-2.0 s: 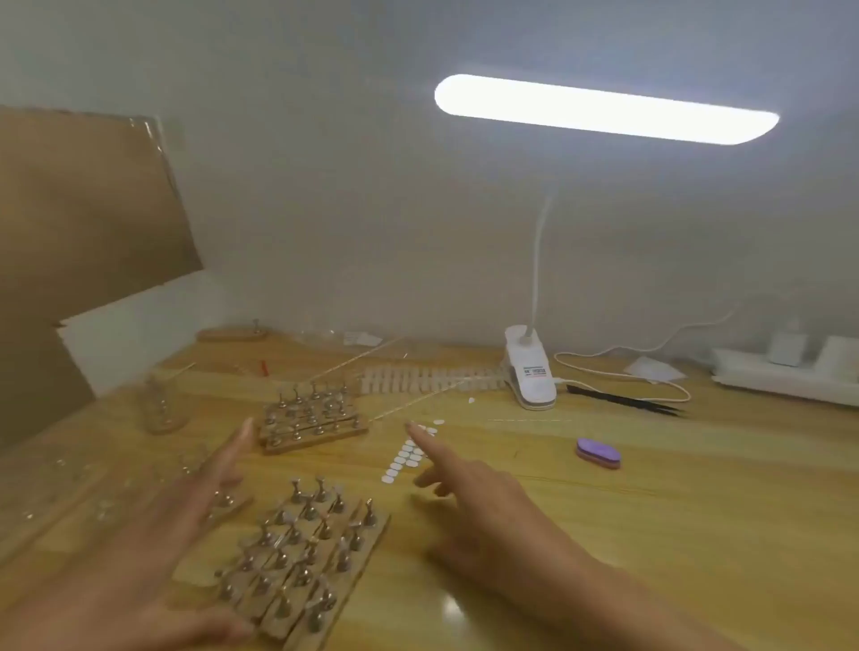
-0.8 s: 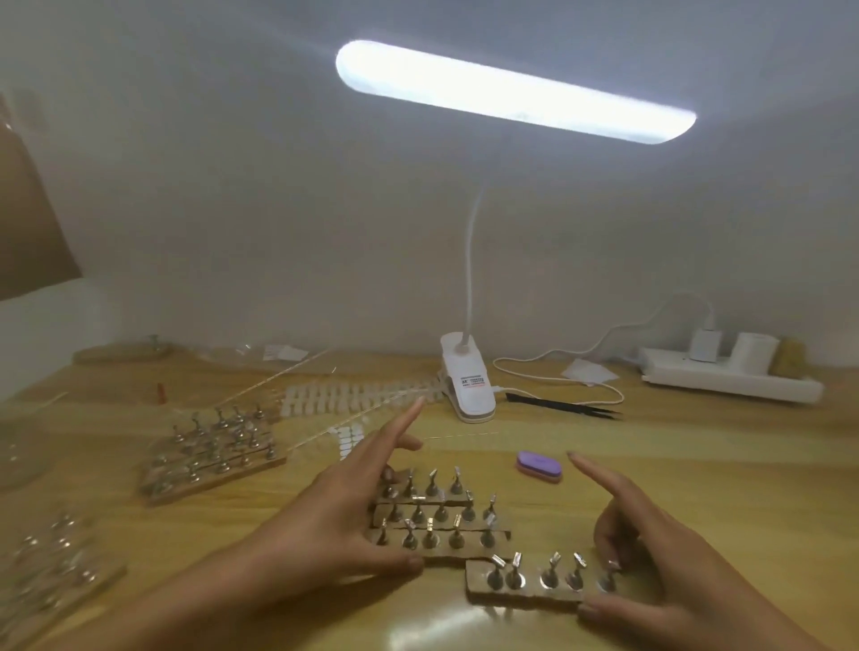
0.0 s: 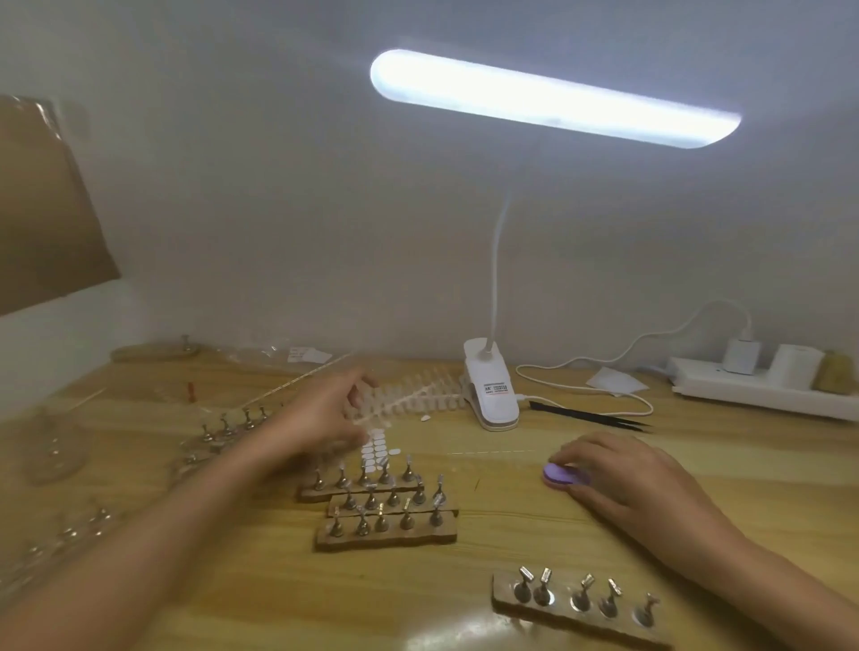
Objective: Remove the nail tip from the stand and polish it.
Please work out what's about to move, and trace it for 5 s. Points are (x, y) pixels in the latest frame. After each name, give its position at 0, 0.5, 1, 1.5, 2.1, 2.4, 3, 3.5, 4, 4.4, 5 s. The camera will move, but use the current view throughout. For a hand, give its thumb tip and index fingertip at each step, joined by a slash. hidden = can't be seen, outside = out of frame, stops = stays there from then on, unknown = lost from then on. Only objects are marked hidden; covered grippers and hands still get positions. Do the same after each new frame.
bunch of three wooden nail stands: (380, 507) (380, 507) (380, 507) (380, 507) (380, 507) (380, 507) (409, 475) (507, 475) (528, 484) stops
frosted strip of nail tips: (403, 397) (455, 390) (401, 419) stops
clear strip of nail tips: (507, 458) (507, 458) (507, 458) (513, 457) (519, 457) (541, 442) (587, 470) (605, 477) (632, 386) (558, 488) (546, 490)
left hand: (369, 438)/(379, 390) (417, 404)/(428, 381) (370, 395)/(374, 366) (564, 579)/(580, 478) (400, 604)/(438, 562) (413, 562)/(446, 529) (399, 518)/(408, 370) (491, 490)/(511, 380) (496, 558)/(538, 503) (533, 594)/(533, 524) (527, 594)/(531, 538)
right hand: (558, 485)/(549, 468) (617, 487)/(607, 470) (640, 494)/(622, 473) (633, 475)/(620, 438) (579, 480)/(565, 414) (589, 471)/(578, 396) (646, 498)/(646, 418) (653, 482)/(658, 417) (737, 423)/(722, 403) (642, 514)/(617, 462) (629, 535)/(613, 442)

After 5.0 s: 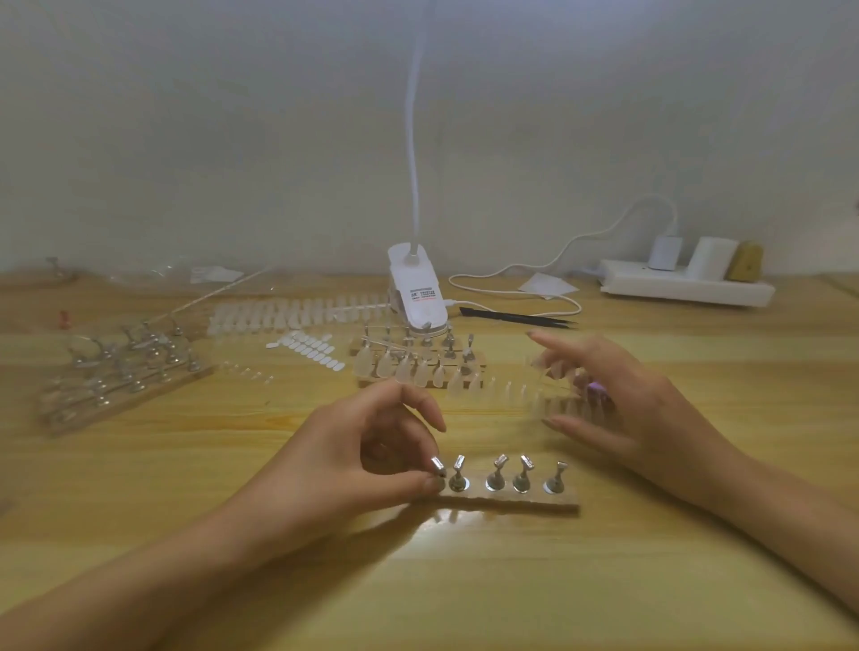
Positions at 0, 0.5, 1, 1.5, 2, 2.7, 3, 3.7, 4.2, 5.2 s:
purple nail buffer: (597, 392) (597, 392) (597, 392) (597, 392) (597, 392) (597, 392) (595, 394) (524, 442) (470, 452) (467, 448)
clear strip of nail tips: (463, 380) (465, 380) (467, 383) (445, 399) (498, 393) (488, 419) (488, 419) (488, 419) hidden hidden
single clear nail tip: hidden hidden hidden hidden (502, 373) (446, 410) (444, 455) (431, 496) (475, 417) (468, 409)
left hand: (442, 482)/(444, 427) (420, 340)/(427, 325) (500, 360)/(484, 353) (477, 357)/(461, 368) (504, 370)/(489, 370) (449, 408)/(434, 412) (446, 450)/(434, 452) (435, 494)/(418, 488) (481, 422)/(464, 420) (465, 409)/(461, 410)
right hand: (546, 418)/(534, 329) (522, 413)/(523, 311) (497, 413)/(502, 298) (498, 412)/(488, 316) (512, 394)/(514, 297) (539, 367)/(533, 333) (574, 393)/(551, 370) (519, 431)/(508, 407) (473, 452)/(452, 368) (475, 444)/(459, 365)

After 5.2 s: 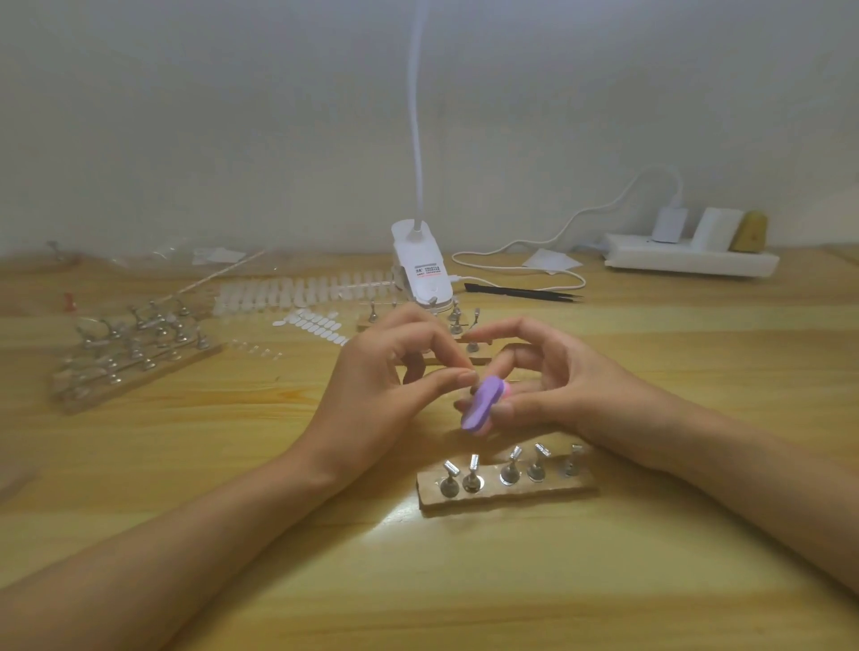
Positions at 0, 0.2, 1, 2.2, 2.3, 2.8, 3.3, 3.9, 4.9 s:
purple nail buffer: (483, 404) (491, 380) (495, 377) (492, 379) (491, 388) (495, 369) (495, 372) (478, 406) (477, 397)
right hand: (486, 410)/(467, 336) (494, 390)/(479, 310) (501, 383)/(480, 302) (503, 383)/(481, 301) (501, 396)/(476, 303) (502, 378)/(492, 291) (503, 376)/(489, 295) (486, 399)/(472, 301) (486, 395)/(477, 294)

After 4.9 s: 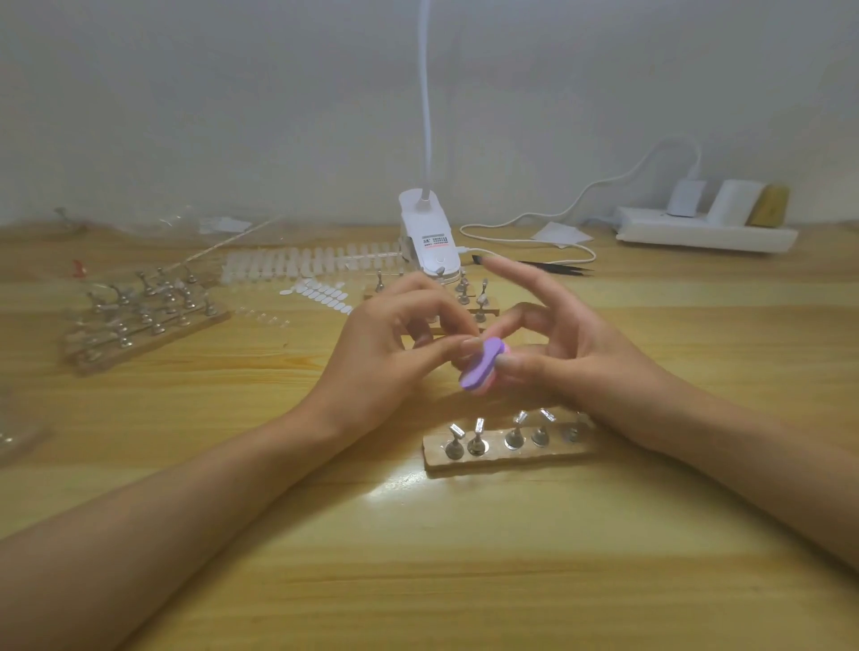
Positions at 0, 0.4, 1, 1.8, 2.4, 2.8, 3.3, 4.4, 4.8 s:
purple nail buffer: (483, 364) (501, 340) (484, 363) (500, 327) (483, 364) (498, 339) (495, 349) (505, 332) (497, 343)
right hand: (492, 362)/(485, 262) (511, 342)/(506, 250) (497, 355)/(490, 258) (507, 338)/(505, 251) (498, 355)/(486, 263) (508, 340)/(503, 256) (505, 345)/(496, 260) (516, 331)/(501, 264) (505, 336)/(499, 261)

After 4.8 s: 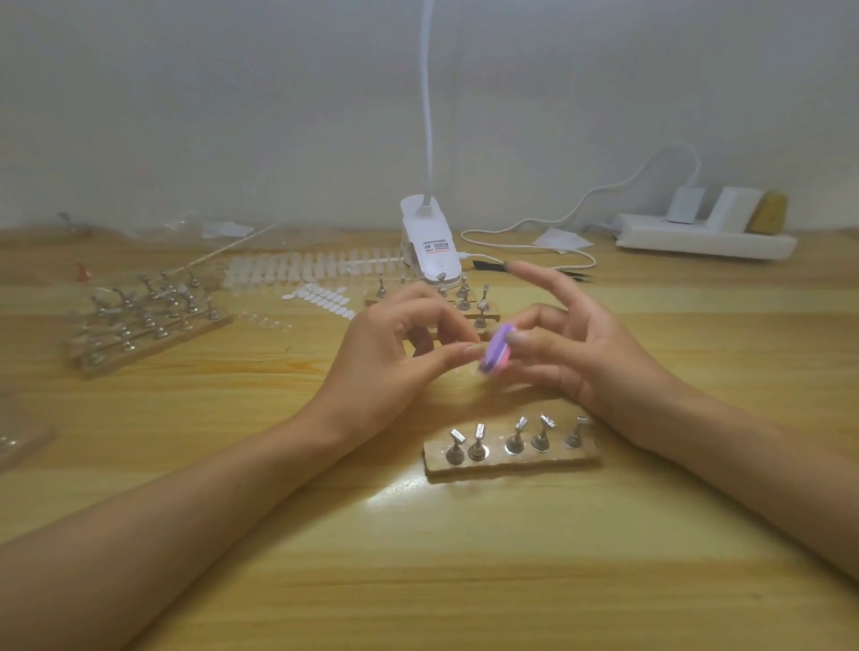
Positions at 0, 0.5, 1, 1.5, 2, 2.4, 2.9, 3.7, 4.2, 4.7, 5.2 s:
purple nail buffer: (498, 349) (502, 345) (492, 358) (493, 369) (494, 361) (502, 349) (490, 374) (509, 325) (509, 328) (505, 340) (490, 362)
right hand: (506, 342)/(500, 267) (506, 340)/(496, 269) (497, 349)/(489, 269) (500, 352)/(488, 264) (503, 349)/(504, 257) (513, 337)/(504, 264) (498, 358)/(492, 267) (523, 329)/(526, 248) (521, 332)/(520, 251) (514, 337)/(515, 248) (502, 356)/(495, 263)

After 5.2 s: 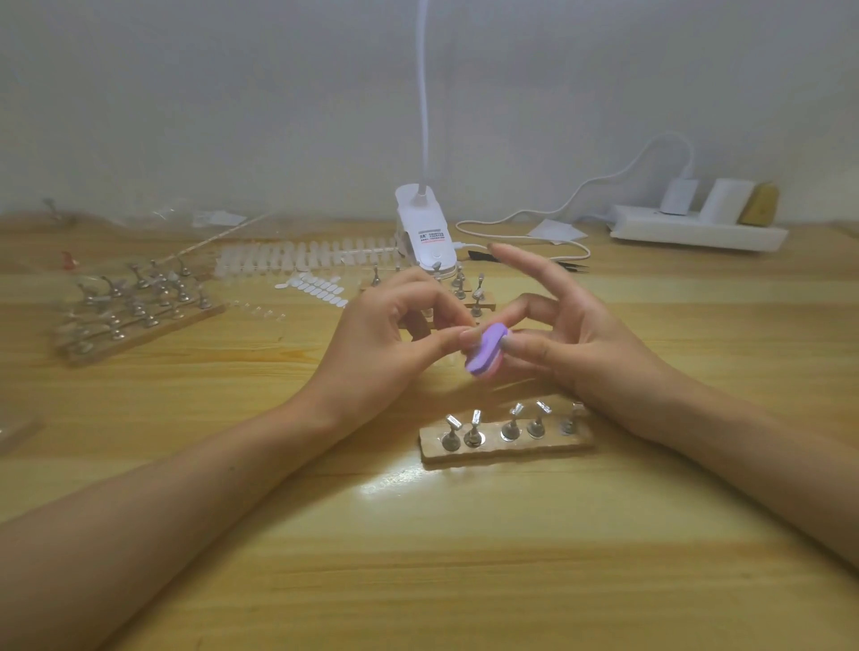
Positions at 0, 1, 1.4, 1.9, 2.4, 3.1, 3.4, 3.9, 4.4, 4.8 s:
purple nail buffer: (486, 349) (485, 361) (484, 356) (485, 360) (487, 354) (501, 330) (485, 351) (504, 358) (507, 365) (507, 365)
single clear nail tip: (478, 332) (483, 335) (480, 335) (480, 333) (481, 333) (482, 332) (481, 331) (479, 325) (502, 307) (485, 397)
left hand: (481, 337)/(476, 334) (483, 337)/(481, 336) (481, 335)/(479, 334) (484, 335)/(480, 333) (483, 336)/(477, 335) (486, 333)/(480, 332) (486, 332)/(481, 332) (488, 326)/(481, 334) (514, 288)/(494, 320) (483, 462)/(487, 344)
right hand: (497, 343)/(490, 250) (495, 345)/(480, 259) (492, 341)/(481, 259) (497, 339)/(485, 259) (493, 339)/(483, 262) (509, 325)/(502, 252) (501, 336)/(492, 255) (501, 353)/(489, 300) (495, 318)/(500, 298) (490, 412)/(488, 388)

